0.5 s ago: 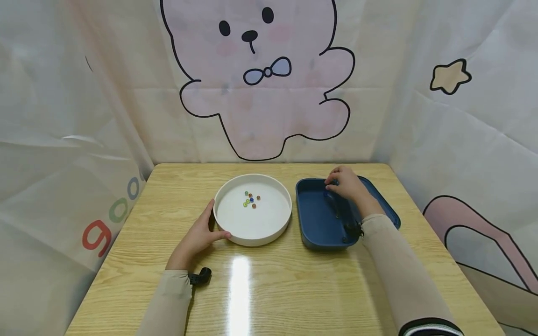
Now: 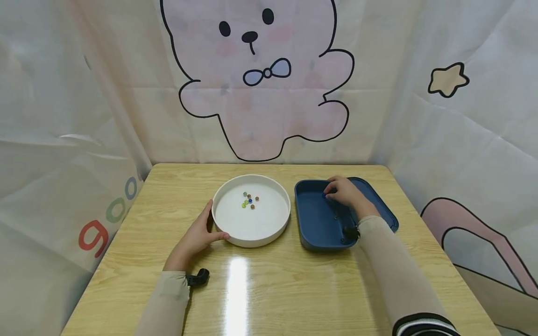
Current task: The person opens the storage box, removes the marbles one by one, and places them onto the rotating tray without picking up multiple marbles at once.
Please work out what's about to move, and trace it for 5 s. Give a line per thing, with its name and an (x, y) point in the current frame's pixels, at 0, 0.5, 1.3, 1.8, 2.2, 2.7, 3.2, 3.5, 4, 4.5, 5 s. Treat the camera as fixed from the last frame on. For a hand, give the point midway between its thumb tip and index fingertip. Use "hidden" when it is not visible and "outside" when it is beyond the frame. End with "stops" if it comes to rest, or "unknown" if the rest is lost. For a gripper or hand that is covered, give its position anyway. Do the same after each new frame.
dark blue glass marble: hidden hidden (322, 186) (304, 178) (285, 180) (266, 182) (253, 187) (250, 201) stops
right hand: (330, 196) (328, 197) (326, 187) (308, 178) (288, 181) (268, 183) (255, 189) (255, 187) (273, 182) (297, 179) (315, 181)

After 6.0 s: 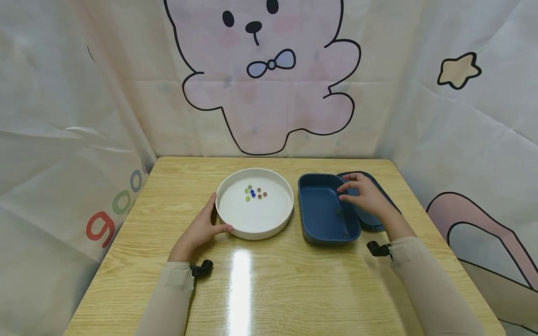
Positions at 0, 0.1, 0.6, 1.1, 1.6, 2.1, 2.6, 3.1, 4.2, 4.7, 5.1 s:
pale green glass marble: (339, 212) (339, 212) (339, 212) (339, 212) (339, 210) (338, 204) (338, 185) (321, 174) (263, 176) (253, 179) (254, 185)
right hand: (344, 196) (345, 199) (345, 205) (342, 210) (344, 214) (343, 208) (345, 188) (326, 175) (274, 179) (264, 181) (260, 179)

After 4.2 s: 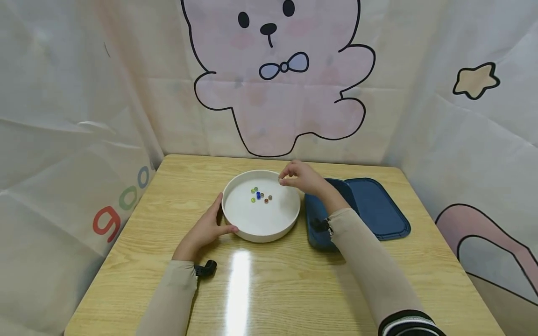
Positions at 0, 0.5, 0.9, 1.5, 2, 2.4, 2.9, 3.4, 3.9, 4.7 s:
pale green glass marble: (279, 179) (269, 181) (273, 188) (284, 203) (284, 203) (284, 203) (284, 203) (284, 203) hidden hidden
right hand: (283, 182) (272, 184) (268, 182) (279, 174) (302, 172) (320, 179) (337, 192) (350, 211) (358, 220) (359, 229)

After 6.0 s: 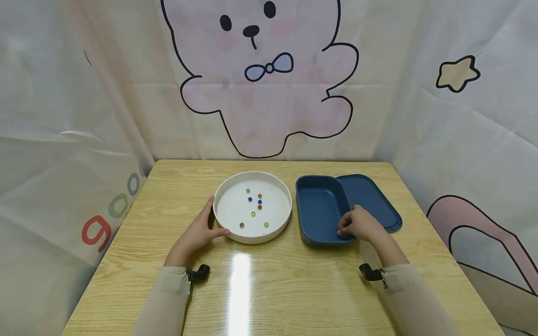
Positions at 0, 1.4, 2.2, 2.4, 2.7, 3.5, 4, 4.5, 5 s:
brownish glass marble: (340, 231) (336, 196) (307, 186) (300, 184) (288, 180) (253, 177) (240, 179) (207, 201) (207, 201)
right hand: (344, 234) (341, 199) (314, 187) (308, 184) (298, 181) (267, 176) (258, 177) (258, 176) (277, 172)

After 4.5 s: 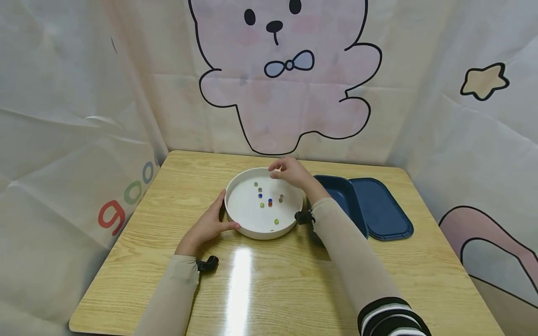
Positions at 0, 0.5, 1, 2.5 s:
right hand: (273, 173) (292, 170) (315, 176) (356, 199)

